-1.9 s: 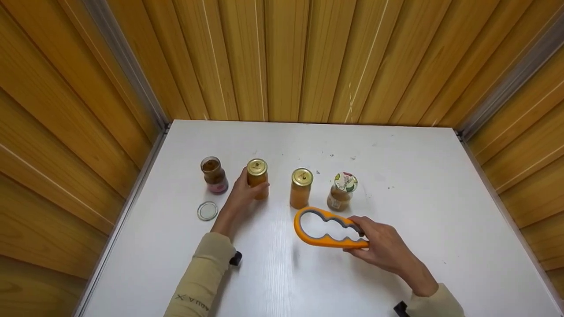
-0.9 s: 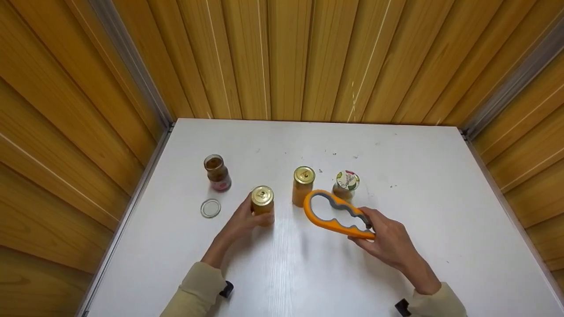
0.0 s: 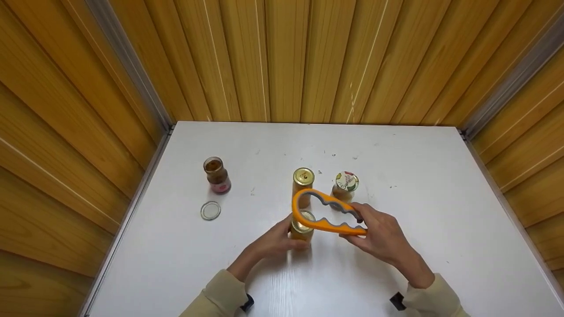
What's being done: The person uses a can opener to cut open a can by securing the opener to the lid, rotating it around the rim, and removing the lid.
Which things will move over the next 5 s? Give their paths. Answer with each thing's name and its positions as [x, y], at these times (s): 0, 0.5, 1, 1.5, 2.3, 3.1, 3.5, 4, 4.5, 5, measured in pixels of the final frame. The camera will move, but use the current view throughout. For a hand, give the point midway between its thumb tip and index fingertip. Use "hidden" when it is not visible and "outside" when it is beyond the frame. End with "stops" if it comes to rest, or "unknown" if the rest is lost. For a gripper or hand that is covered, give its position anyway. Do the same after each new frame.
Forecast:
orange and grey jar opener: [328, 213] [318, 216] stops
tall glass jar with orange contents: [301, 233] [309, 235] [315, 238] [318, 239] hidden hidden hidden hidden hidden [318, 239]
gold metal jar lid: [303, 221] [312, 221] [320, 222] stops
left hand: [313, 231] [320, 232] [329, 233] [331, 232] [328, 232] [334, 230] stops
right hand: [350, 225] [341, 225] [342, 228] [339, 234] [342, 244] [350, 244] [352, 245] [354, 240] [356, 236] [353, 228]

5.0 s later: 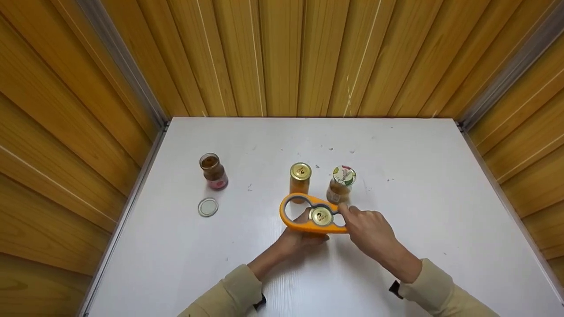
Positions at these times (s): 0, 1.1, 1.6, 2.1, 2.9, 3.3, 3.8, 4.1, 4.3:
orange and grey jar opener: [316, 215] [312, 219] [311, 219] [313, 210] [324, 207] [327, 209] stops
tall glass jar with orange contents: [316, 233] hidden hidden hidden [276, 224] [259, 202] [252, 186] [250, 174] [250, 171]
gold metal jar lid: [321, 216] [317, 218] [316, 217] [318, 209] [331, 208] [333, 209] stops
right hand: [351, 222] [342, 209] [341, 211] [341, 204] [348, 202] [351, 203] [358, 211] stops

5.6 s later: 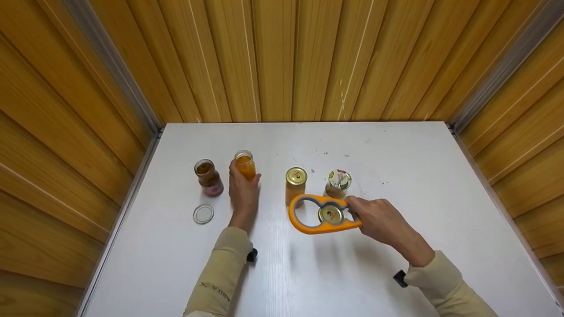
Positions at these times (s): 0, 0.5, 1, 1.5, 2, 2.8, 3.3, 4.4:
orange and grey jar opener: [325, 214] [321, 213] [320, 215] [317, 220] [317, 225] [315, 230] [315, 230] [323, 227]
gold metal jar lid: [330, 215] [327, 214] [325, 216] [323, 220] [323, 225] [321, 229] [321, 231] [268, 228]
left hand: [251, 170] [247, 178] [271, 190] [314, 214] [319, 222] [323, 229] [322, 231] [270, 225]
right hand: [354, 216] [348, 212] [350, 216] [349, 219] [347, 222] [343, 228] [342, 228] [348, 226]

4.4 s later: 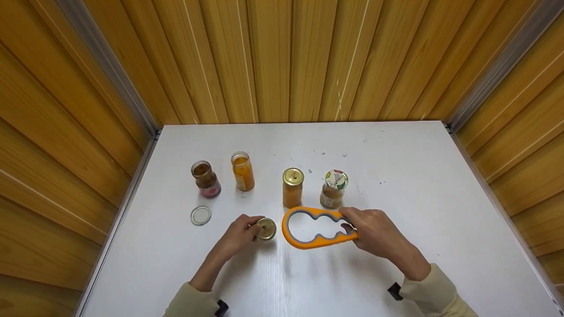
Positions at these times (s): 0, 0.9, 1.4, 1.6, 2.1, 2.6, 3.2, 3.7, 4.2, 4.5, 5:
orange and grey jar opener: [320, 227] [322, 226] [321, 227] [321, 227] [322, 228] [323, 228] [328, 226] [335, 222] [341, 220] stops
gold metal jar lid: [265, 229] [236, 200] [241, 203] [245, 205] [246, 205] [247, 206] [244, 207] stops
left hand: [267, 226] [244, 203] [249, 206] [251, 209] [254, 214] [255, 212] [265, 205] [280, 196] [290, 187] [296, 185] [301, 183]
right hand: [345, 226] [348, 227] [347, 228] [348, 229] [348, 229] [349, 229] [357, 228] [363, 227] [369, 225] stops

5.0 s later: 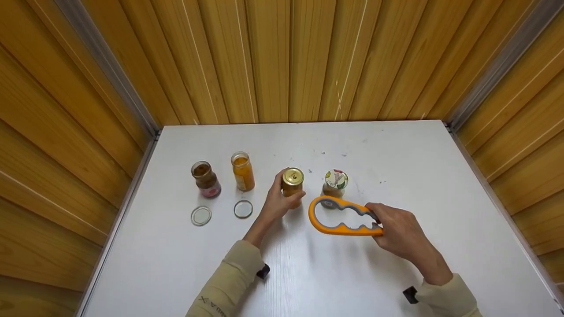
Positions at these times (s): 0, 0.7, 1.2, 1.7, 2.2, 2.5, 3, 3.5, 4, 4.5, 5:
orange and grey jar opener: [345, 217] [343, 214] [343, 211] [341, 207] [334, 205] [330, 205] [323, 207] [320, 209] [317, 210] [321, 214] [319, 217]
tall glass jar with orange contents: [293, 189] [293, 191] [294, 199] [296, 205] [299, 215] [304, 218] [310, 225] [312, 228] [313, 228] [320, 231] [320, 232]
gold metal jar lid: [293, 176] [294, 178] [294, 185] [296, 193] [302, 203] [307, 207] [313, 213] [314, 213] [316, 214] [323, 217] [323, 217]
left hand: [301, 183] [303, 185] [305, 193] [307, 200] [314, 210] [318, 214] [323, 225] [323, 223] [326, 224] [334, 226] [333, 226]
right hand: [371, 224] [371, 221] [372, 218] [368, 213] [362, 211] [358, 210] [351, 211] [345, 210] [340, 211] [349, 217] [347, 219]

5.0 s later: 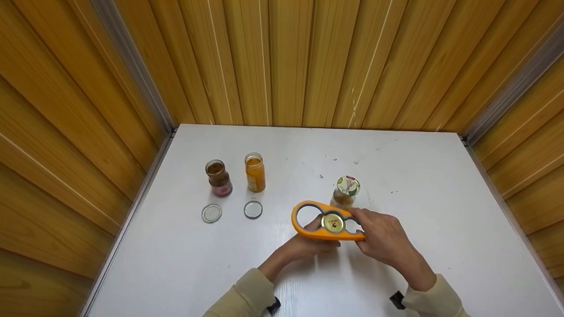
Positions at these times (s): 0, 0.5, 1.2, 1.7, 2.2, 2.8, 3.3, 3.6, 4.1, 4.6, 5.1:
orange and grey jar opener: [329, 222] [330, 221] [330, 220] [330, 219] [330, 219] [332, 224] [330, 227] [328, 229] [323, 233] [323, 234] [332, 224]
tall glass jar with orange contents: [329, 238] hidden hidden hidden hidden hidden [330, 246] [327, 247] [322, 248] [322, 249] [311, 238]
left hand: [342, 232] [345, 231] [343, 228] [342, 229] [344, 229] [348, 235] [344, 239] [343, 239] [338, 245] [333, 250] [324, 243]
right hand: [357, 226] [360, 235] [354, 245] [356, 246] [361, 246] [366, 242] [366, 236] [361, 232] [352, 229] [351, 229] [359, 223]

